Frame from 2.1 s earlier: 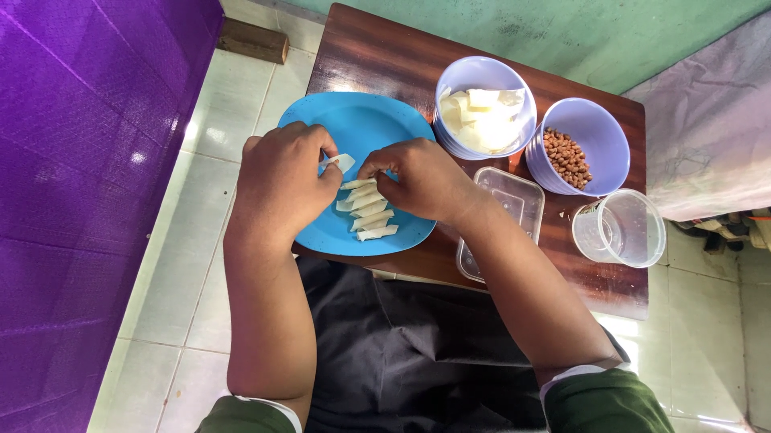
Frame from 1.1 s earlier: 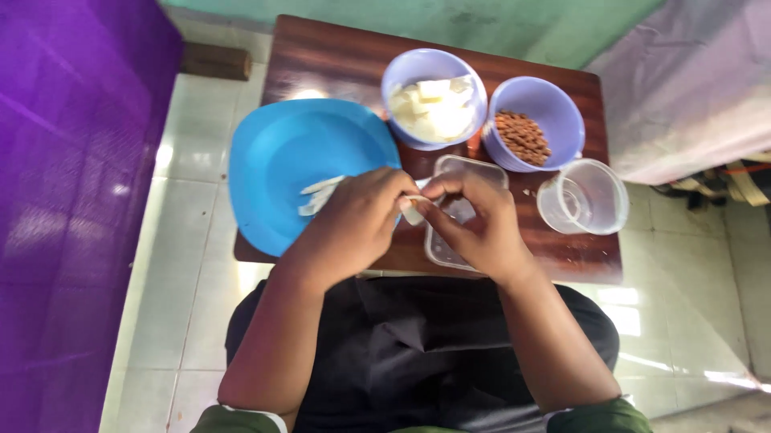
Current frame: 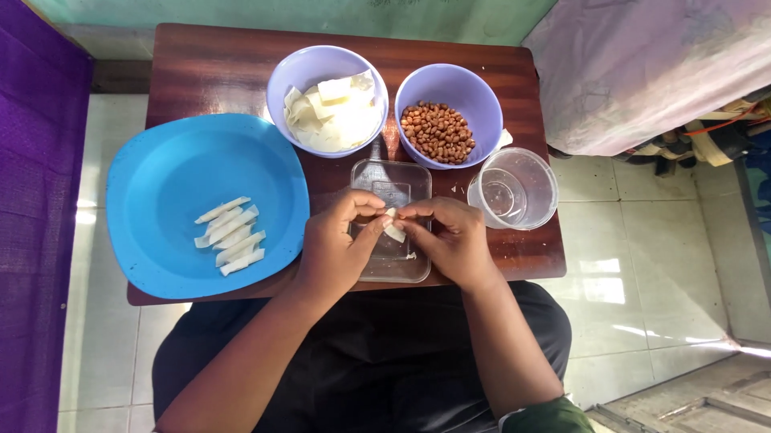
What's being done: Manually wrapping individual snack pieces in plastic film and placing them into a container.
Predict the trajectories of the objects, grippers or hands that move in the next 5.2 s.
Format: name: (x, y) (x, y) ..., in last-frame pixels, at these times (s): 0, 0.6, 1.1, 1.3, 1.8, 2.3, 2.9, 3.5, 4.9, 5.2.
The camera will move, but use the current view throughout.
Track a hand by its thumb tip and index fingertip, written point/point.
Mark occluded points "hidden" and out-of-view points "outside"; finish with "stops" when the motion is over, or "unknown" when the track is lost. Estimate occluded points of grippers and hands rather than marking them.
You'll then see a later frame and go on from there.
small white pastry wrapper roll: (393, 225) (398, 228) (390, 216) (389, 217) (390, 222) (393, 232) (395, 233) (396, 236) stops
left hand: (389, 215)/(386, 201) (387, 217)/(401, 214) (392, 225)/(394, 203) (392, 226)/(396, 202) (390, 226)/(397, 204) (388, 229)/(392, 212) (389, 226)/(392, 216) (391, 228)/(392, 219) (395, 232)/(394, 224) (397, 232)/(395, 226)

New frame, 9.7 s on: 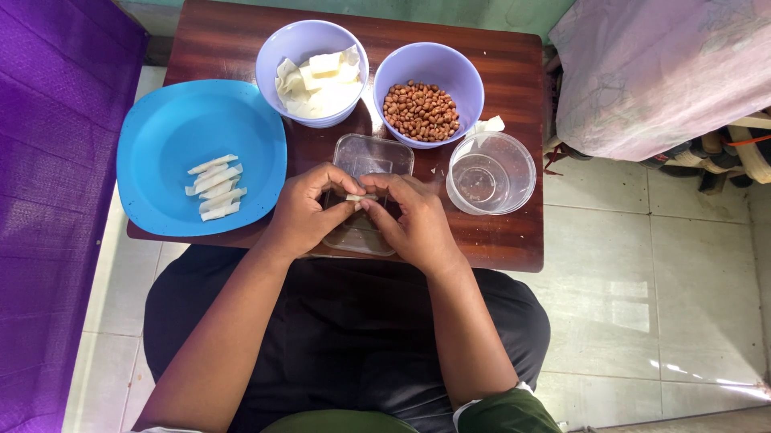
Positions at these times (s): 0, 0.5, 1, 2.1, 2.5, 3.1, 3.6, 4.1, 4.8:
left hand: (358, 204)/(355, 192) (356, 207)/(359, 191) (358, 208)/(359, 188) (363, 208)/(358, 192) (357, 205)/(350, 184) (357, 205)/(352, 178) stops

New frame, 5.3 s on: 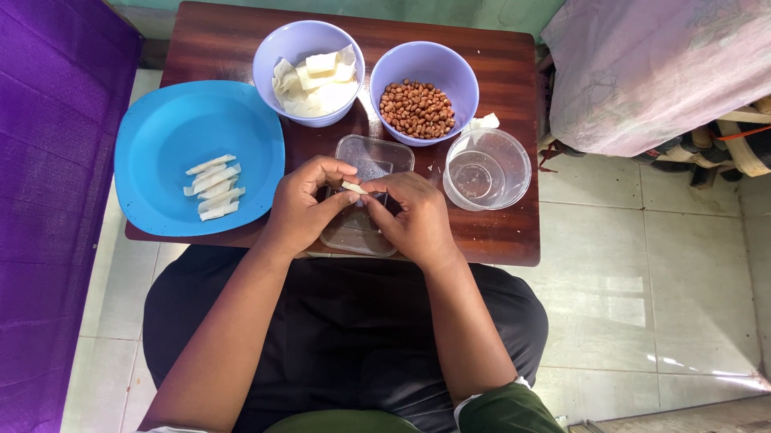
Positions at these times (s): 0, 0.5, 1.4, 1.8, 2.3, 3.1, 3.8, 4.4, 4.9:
small white pastry wrapper roll: (353, 188) (353, 187) (361, 190) (361, 192) (359, 192) (363, 193) (364, 196) (364, 193) (321, 173)
left hand: (357, 198)/(354, 173) (359, 198)/(352, 171) (356, 198)/(352, 173) (356, 199)/(354, 175) (356, 201)/(355, 175) (358, 200)/(353, 172) (353, 197)/(351, 172) (350, 199)/(351, 183) (244, 160)/(243, 136)
right hand: (363, 197)/(364, 191) (366, 196)/(365, 191) (361, 203)/(366, 186) (361, 198)/(364, 188) (361, 199)/(365, 191) (362, 201)/(366, 191) (364, 201)/(369, 191) (371, 196)/(375, 190) (310, 177)/(317, 169)

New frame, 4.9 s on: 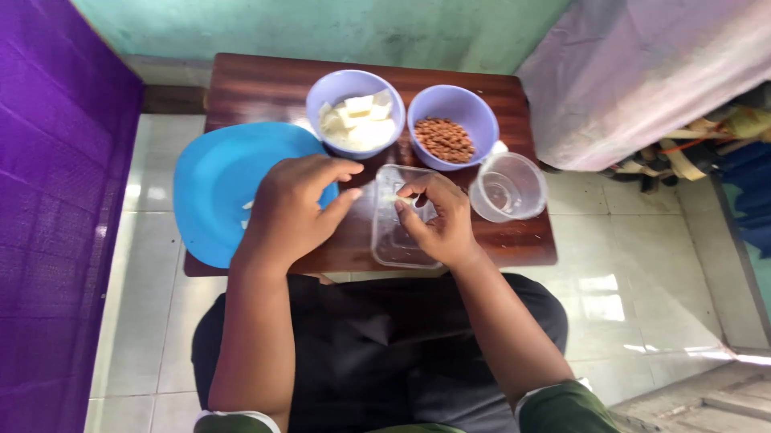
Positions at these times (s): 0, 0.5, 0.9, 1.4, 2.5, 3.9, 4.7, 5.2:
small white pastry wrapper roll: (400, 198) (272, 177) (268, 183) (271, 189) (267, 187) (287, 194) stops
left hand: (351, 189)/(360, 170) (236, 186)/(241, 161) (242, 196)/(258, 170) (241, 200)/(258, 175) (234, 198)/(252, 173) (439, 238)/(431, 183) (439, 240)/(434, 190) (433, 238)/(432, 195)
right hand: (395, 201)/(400, 195) (278, 176)/(280, 168) (283, 179)/(278, 176) (285, 180)/(278, 178) (280, 177)/(270, 177) (436, 244)/(424, 208) (437, 242)/(428, 209) (435, 237)/(430, 208)

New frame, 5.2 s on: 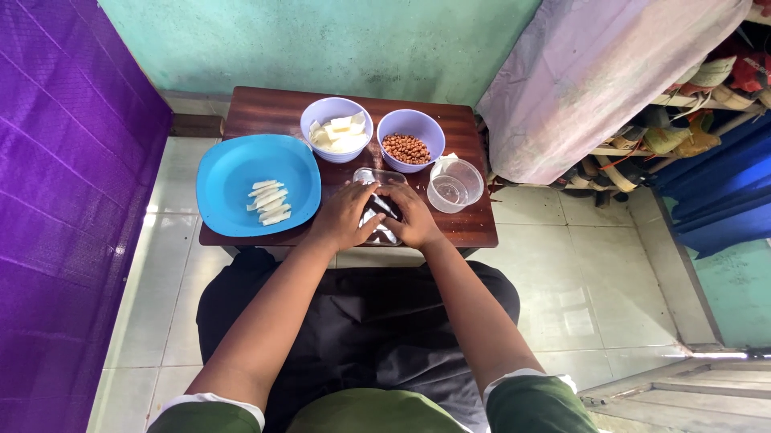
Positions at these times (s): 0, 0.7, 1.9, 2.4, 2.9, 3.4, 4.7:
thin white pastry wrapper sheet: hidden hidden hidden (339, 138) (360, 172) (369, 196) (326, 141)
left hand: (380, 217)/(378, 183) (378, 217)/(375, 182) (335, 163)/(337, 137) (345, 168)/(341, 152) (355, 178)/(352, 161) (367, 203)/(369, 186) (310, 160)/(311, 133)
right hand: (383, 219)/(378, 195) (380, 221)/(378, 195) (369, 170)/(358, 141) (361, 169)/(347, 129) (369, 187)/(379, 150) (373, 205)/(380, 180) (332, 144)/(329, 140)

